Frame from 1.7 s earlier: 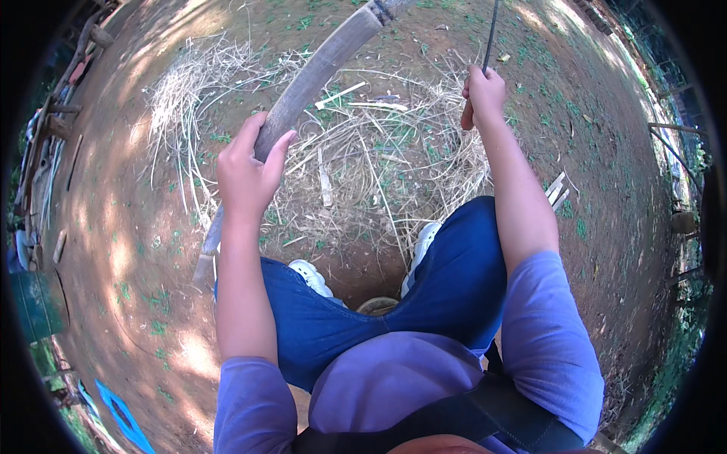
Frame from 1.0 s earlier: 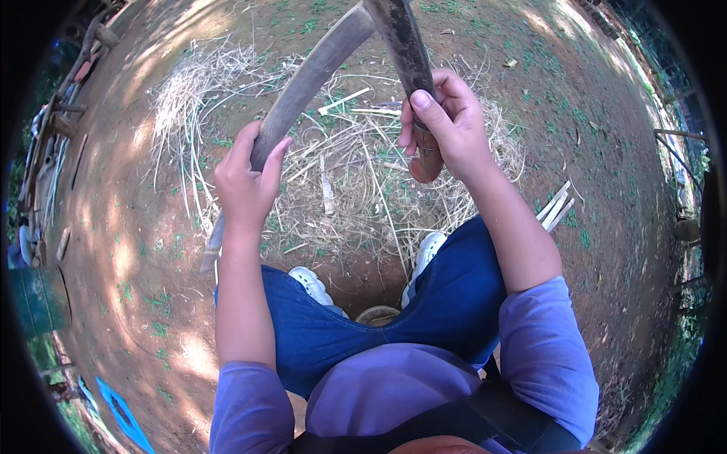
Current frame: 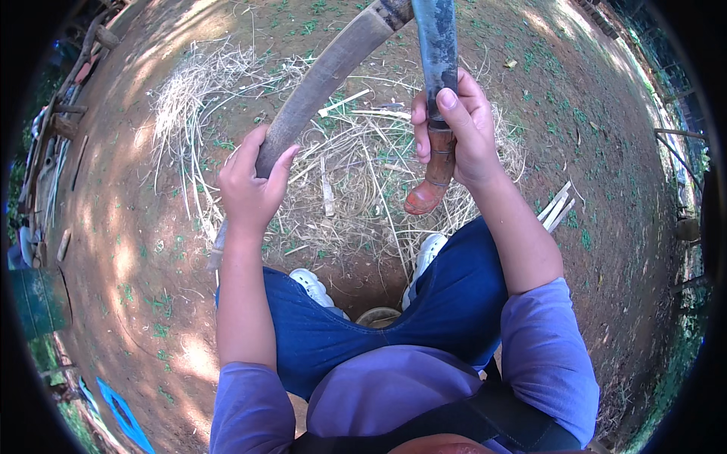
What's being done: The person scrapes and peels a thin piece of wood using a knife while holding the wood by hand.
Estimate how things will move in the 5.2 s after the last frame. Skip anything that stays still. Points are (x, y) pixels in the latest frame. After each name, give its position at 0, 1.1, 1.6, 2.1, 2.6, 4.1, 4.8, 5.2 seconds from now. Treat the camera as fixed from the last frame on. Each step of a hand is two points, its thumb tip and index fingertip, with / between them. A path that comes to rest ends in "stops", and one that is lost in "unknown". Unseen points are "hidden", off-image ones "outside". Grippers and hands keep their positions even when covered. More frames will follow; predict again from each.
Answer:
machete with reddish wooden handle: (440, 68) (374, 107) (368, 110) (432, 73) (406, 116) (557, 290) (573, 151) (341, 230)
wide grey bamboo slat: (302, 102) (241, 205) (241, 218) (234, 211) (242, 191) (592, 224) (599, 291) hidden
left hand: (294, 148)/(270, 128) (322, 182)/(322, 156) (323, 191)/(318, 166) (311, 185)/(307, 167) (342, 185)/(345, 181) (288, 213)/(281, 218) (501, 263)/(493, 216) (400, 288)/(400, 278)
right hand: (442, 88)/(431, 84) (369, 140)/(379, 123) (365, 138)/(374, 125) (408, 88)/(425, 82) (394, 131)/(404, 123) (553, 280)/(550, 286) (573, 168)/(556, 158) (451, 181)/(415, 224)

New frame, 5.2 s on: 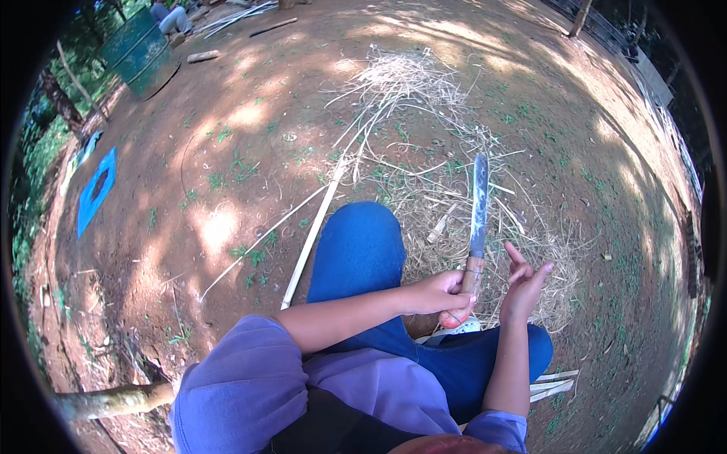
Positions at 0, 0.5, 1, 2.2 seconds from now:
machete with reddish wooden handle: (477, 236) (498, 257) (501, 275) (466, 261)
long pale bamboo strip: (316, 227) (316, 227) (316, 227) (317, 243)
left hand: (476, 299)/(476, 297) (475, 307)/(465, 301) (297, 249)/(291, 243) (289, 327)/(289, 328)
right hand: (547, 264)/(509, 273) (506, 255)/(494, 250) (498, 267)/(495, 278) (466, 256)/(461, 269)

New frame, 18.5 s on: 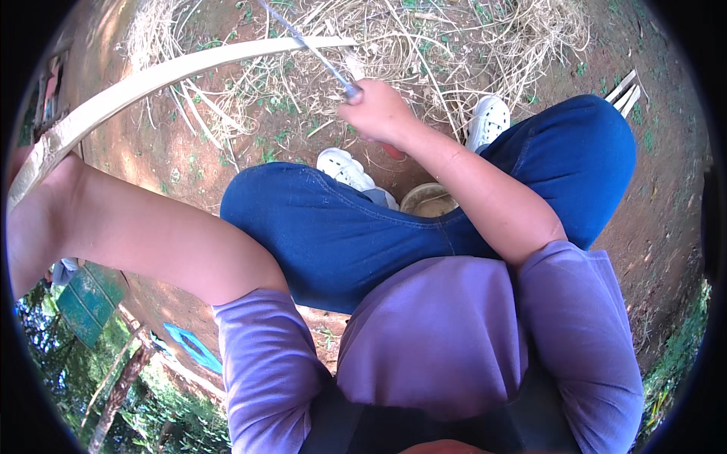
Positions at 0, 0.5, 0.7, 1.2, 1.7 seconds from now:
machete with reddish wooden handle: (332, 70) (341, 73) (298, 73) (318, 63) (380, 82)
right hand: (342, 108)/(350, 111) (354, 110)/(362, 117) (340, 108)/(347, 110) (352, 104)/(359, 108) (372, 102)/(378, 104)

